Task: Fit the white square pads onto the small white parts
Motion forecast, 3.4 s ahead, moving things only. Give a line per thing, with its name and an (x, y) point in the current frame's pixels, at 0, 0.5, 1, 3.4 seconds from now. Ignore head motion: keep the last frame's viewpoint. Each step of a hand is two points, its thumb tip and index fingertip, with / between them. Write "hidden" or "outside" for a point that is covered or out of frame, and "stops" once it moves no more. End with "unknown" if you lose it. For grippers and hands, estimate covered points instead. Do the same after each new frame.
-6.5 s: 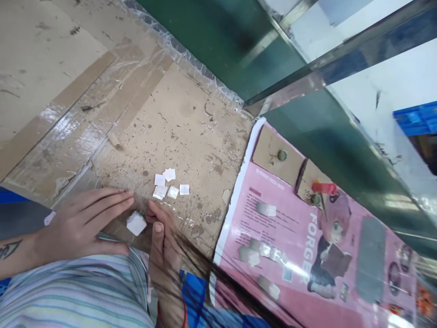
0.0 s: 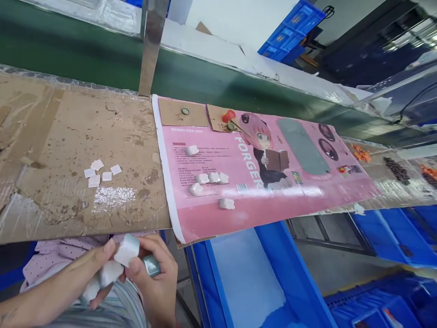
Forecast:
small white and green part: (151, 265) (148, 264) (152, 264) (218, 204)
handful of small white parts: (106, 276) (104, 265) (102, 255) hidden
large blue crate lined with paper: (249, 278) (249, 278) (249, 278) (276, 287)
right hand: (126, 262)/(127, 245) (128, 261)/(124, 256) (127, 259)/(133, 239) (213, 200)/(215, 196)

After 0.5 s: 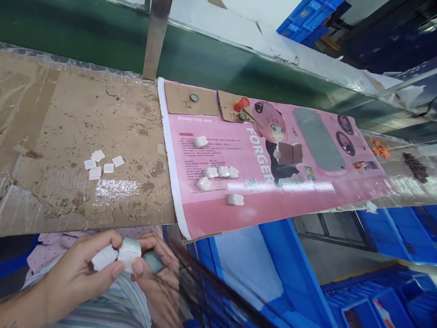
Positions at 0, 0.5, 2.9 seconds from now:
small white and green part: (129, 252) (132, 242) hidden
small white and green part: (153, 261) (157, 261) (222, 197)
handful of small white parts: (107, 261) (105, 251) hidden
large blue crate lined with paper: (253, 273) (253, 273) (277, 280)
right hand: (131, 260)/(127, 251) (130, 257)/(136, 235) (217, 193)/(220, 190)

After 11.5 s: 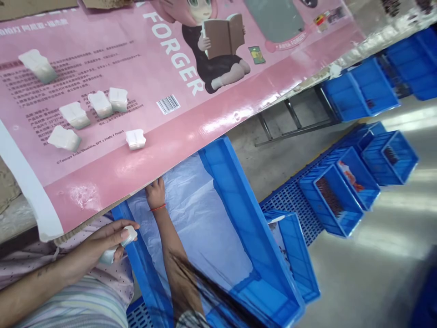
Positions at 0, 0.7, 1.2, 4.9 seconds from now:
handful of small white parts: (123, 240) (124, 236) (125, 227) (122, 227)
left hand: (131, 227)/(136, 227) (130, 223)/(134, 224) (128, 216)/(135, 219) (124, 223)/(127, 216)
right hand: (142, 183)/(142, 179) (148, 181)/(146, 176) (149, 179)/(149, 174) (156, 175)/(160, 169)

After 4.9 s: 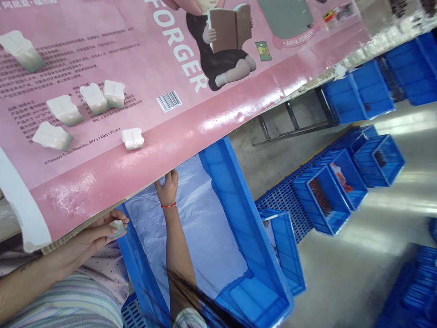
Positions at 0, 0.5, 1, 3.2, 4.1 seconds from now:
handful of small white parts: (117, 230) (116, 229) (115, 229) (149, 210) hidden
left hand: (119, 225)/(122, 218) (119, 224)/(122, 217) (122, 225)/(122, 218) (129, 231)/(128, 209) unknown
right hand: (154, 174)/(157, 168) (147, 176)/(151, 171) (152, 179)/(148, 173) (147, 208)/(152, 198) (164, 169)/(175, 149)

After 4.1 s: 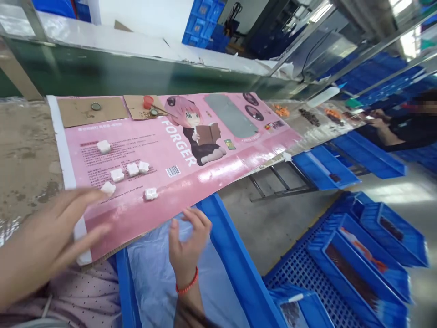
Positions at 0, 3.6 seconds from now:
group of small white parts: (131, 172) (130, 280)
right hand: (173, 216)/(180, 203) (155, 261)/(152, 242)

